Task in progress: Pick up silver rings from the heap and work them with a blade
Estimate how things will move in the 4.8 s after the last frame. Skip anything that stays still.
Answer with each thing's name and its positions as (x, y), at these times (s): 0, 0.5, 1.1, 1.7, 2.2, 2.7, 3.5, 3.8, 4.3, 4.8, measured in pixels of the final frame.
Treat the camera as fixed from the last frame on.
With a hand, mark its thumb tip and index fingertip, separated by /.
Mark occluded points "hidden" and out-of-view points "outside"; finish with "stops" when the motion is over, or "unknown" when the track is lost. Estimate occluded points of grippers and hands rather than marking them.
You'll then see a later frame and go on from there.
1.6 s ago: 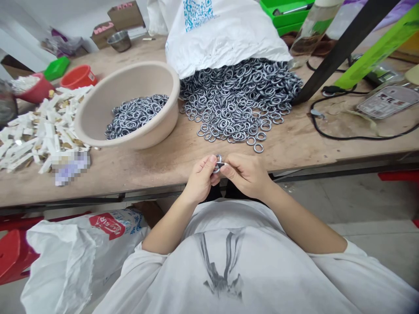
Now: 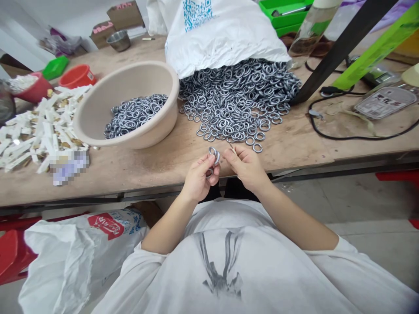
small blade with white handle: (233, 150) (220, 164) (239, 145) (252, 144) (259, 144) (246, 157) (231, 167) (231, 161) (249, 145) (236, 164)
silver ring: (257, 147) (257, 147) hidden hidden hidden (229, 158) (227, 165) (228, 169) (215, 164) hidden
small bunch of silver rings: hidden hidden hidden hidden hidden hidden hidden hidden (240, 148) (221, 165)
left hand: (219, 155)/(216, 165) (217, 155)/(213, 168) (222, 161)/(215, 172) (217, 155)/(212, 166) (153, 116)/(152, 107) (230, 155)/(232, 162) (229, 158)/(223, 169) (232, 164)/(225, 177) (217, 155)/(221, 158) (223, 157)/(221, 170)
right hand: (224, 152)/(225, 163) (216, 166)/(224, 172) (234, 147)/(243, 162) (241, 138)/(250, 155) (250, 149)/(255, 146) (235, 157)/(235, 163) (230, 171)/(227, 181) (234, 158)/(234, 171) (238, 146)/(240, 153) (223, 164)/(220, 160)

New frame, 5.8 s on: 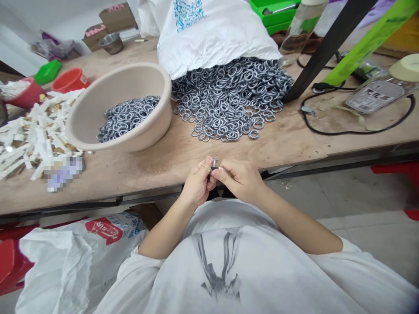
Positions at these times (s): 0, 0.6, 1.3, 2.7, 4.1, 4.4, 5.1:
small blade with white handle: (217, 168) (249, 144) (227, 163) (231, 155) (240, 140) (227, 130) (227, 146)
small bunch of silver rings: (213, 164) (211, 170) (217, 173) (217, 166) (203, 170) hidden hidden
left hand: (215, 157)/(212, 176) (217, 164)/(220, 159) (220, 161)/(221, 172) (214, 157)/(219, 165) (206, 156)/(208, 170) (106, 97)/(113, 101) (219, 150)/(219, 164)
right hand: (217, 165)/(226, 176) (233, 145)/(237, 150) (218, 167)/(218, 161) (220, 152)/(221, 164) (232, 141)/(236, 144) (224, 135)/(225, 128) (218, 148)/(221, 157)

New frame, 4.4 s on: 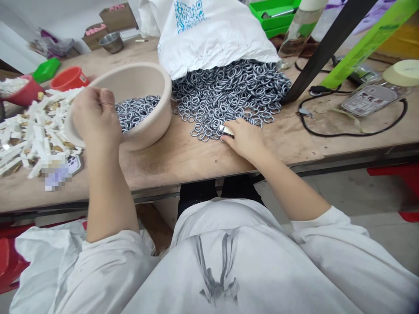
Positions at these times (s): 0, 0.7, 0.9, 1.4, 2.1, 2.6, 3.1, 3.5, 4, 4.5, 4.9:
small blade with white handle: (227, 131) (226, 146) (224, 144) (213, 166) (212, 150) (219, 152) (209, 171) (226, 142) (228, 142) (222, 157) (225, 157)
small bunch of silver rings: hidden (217, 155) (213, 157) (210, 156) (194, 163) (204, 166) (206, 165) (208, 172) (196, 172) (212, 170) (221, 175)
left hand: (106, 97)/(113, 100) (218, 150)/(218, 164) (215, 151)/(214, 168) (211, 152)/(210, 164) (195, 163)/(197, 159) (205, 154)/(206, 174) (204, 154)/(201, 174) (207, 159)/(205, 179) (201, 158)/(207, 161) (214, 161)/(216, 174) (223, 167)/(221, 176)
right hand: (224, 136)/(224, 129) (217, 148)/(220, 157) (220, 146)/(220, 160) (210, 168)/(218, 175) (209, 154)/(209, 149) (210, 158)/(213, 162) (204, 173)/(217, 180) (219, 150)/(226, 163) (224, 146)/(226, 149) (213, 161)/(215, 164) (212, 156)/(217, 163)

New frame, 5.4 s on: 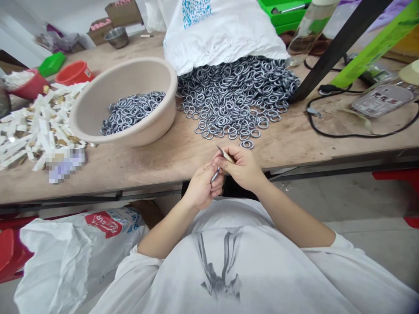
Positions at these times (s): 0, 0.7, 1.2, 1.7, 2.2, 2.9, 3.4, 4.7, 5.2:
small blade with white handle: (226, 155) (222, 169) (228, 148) (222, 169) (272, 160) (245, 149) (232, 148) (220, 168) (228, 163)
small bunch of silver rings: (215, 174) (215, 172) (188, 158) hidden hidden hidden hidden hidden hidden
small bunch of silver rings: hidden hidden hidden hidden (246, 145) (221, 158) (218, 161) (218, 159) (181, 137)
left hand: (222, 159)/(219, 172) (219, 162)/(214, 176) (195, 147)/(197, 147) unknown
right hand: (214, 156)/(217, 161) (217, 172)/(236, 180) (222, 152)/(223, 145) (218, 174)/(218, 163) (255, 156)/(258, 161) (235, 152)/(231, 150) (230, 155)/(231, 164) (214, 172)/(225, 179) (217, 166)/(222, 159)

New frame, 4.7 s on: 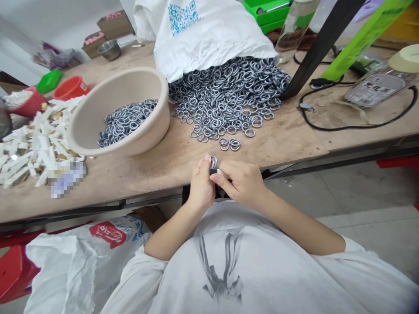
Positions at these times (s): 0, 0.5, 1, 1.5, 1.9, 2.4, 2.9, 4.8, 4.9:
small blade with white handle: (216, 171) (223, 166) (236, 142) (239, 148) (226, 160) (216, 167) (234, 148) (218, 166) (217, 167)
small bunch of silver rings: (213, 162) (175, 144) (129, 123) hidden hidden hidden hidden hidden hidden
silver ring: hidden hidden hidden (221, 152) (217, 159) (212, 160) (217, 167) (213, 161) (214, 162)
left hand: (210, 151)/(211, 165) (216, 156)/(215, 170) (134, 121)/(136, 128) (216, 152)/(220, 154) (217, 156)/(216, 170) (212, 155)/(212, 168) (219, 161)/(216, 177) (214, 156)/(212, 173) (215, 157)/(211, 173)
right hand: (210, 176)/(223, 181) (212, 169)/(217, 162) (230, 144)/(233, 143) (225, 146)/(226, 151) (211, 166)/(216, 157) (214, 170)/(221, 176) (225, 154)/(229, 160) (213, 170)/(223, 179) (213, 171)/(226, 180)

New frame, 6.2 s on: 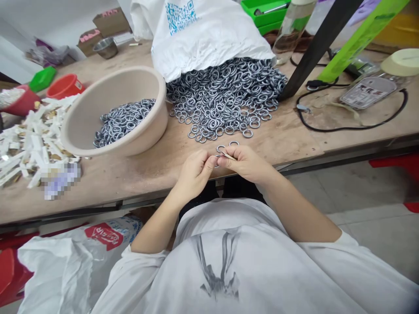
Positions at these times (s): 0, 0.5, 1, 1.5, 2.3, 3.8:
small blade with white handle: (228, 156) (228, 155) (216, 168) (228, 150) (245, 146) (235, 144)
silver ring: (221, 149) (221, 149) (221, 149) (220, 149) (222, 169) (123, 125)
left hand: (219, 158)/(216, 167) (213, 156)/(211, 174) (214, 158)/(209, 173) (142, 113)/(152, 132) (222, 169)/(223, 174) (121, 121)/(136, 130)
right hand: (213, 160)/(228, 166) (217, 159)/(225, 169) (211, 172)/(225, 181) (223, 154)/(223, 149) (231, 149)/(232, 150) (228, 148)/(231, 145)

